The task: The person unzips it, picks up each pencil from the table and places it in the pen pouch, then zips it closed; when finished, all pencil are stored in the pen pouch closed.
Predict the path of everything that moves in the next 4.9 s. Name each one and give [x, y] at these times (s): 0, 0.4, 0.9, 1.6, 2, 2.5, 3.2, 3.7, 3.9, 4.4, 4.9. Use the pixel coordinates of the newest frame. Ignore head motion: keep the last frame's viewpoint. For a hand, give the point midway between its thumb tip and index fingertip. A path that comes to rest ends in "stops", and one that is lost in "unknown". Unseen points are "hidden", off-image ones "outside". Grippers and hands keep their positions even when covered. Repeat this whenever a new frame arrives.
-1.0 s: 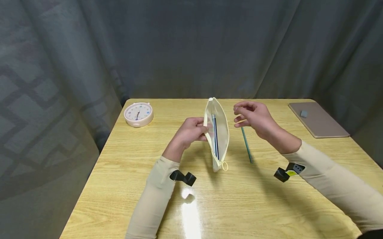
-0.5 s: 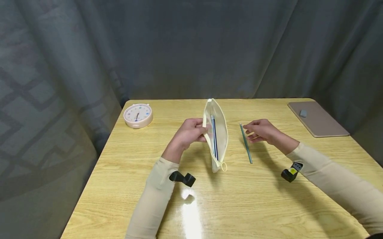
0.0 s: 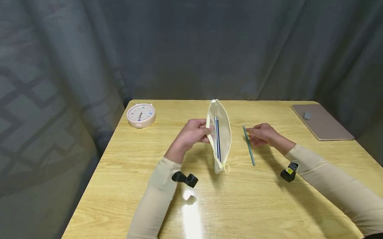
teal pencil: [249, 145] [249, 145] [248, 145] [244, 138] [240, 138] [236, 135] [228, 130] [224, 130] [224, 129] [223, 130] [217, 140]
right hand: [251, 132] [249, 137] [249, 139] [245, 130] [242, 129] [237, 125] [229, 120] [226, 119] [226, 118] [226, 120] [231, 124]

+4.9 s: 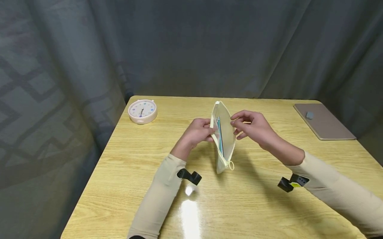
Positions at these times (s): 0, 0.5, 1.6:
right hand: [234, 122] [230, 161] [229, 164]

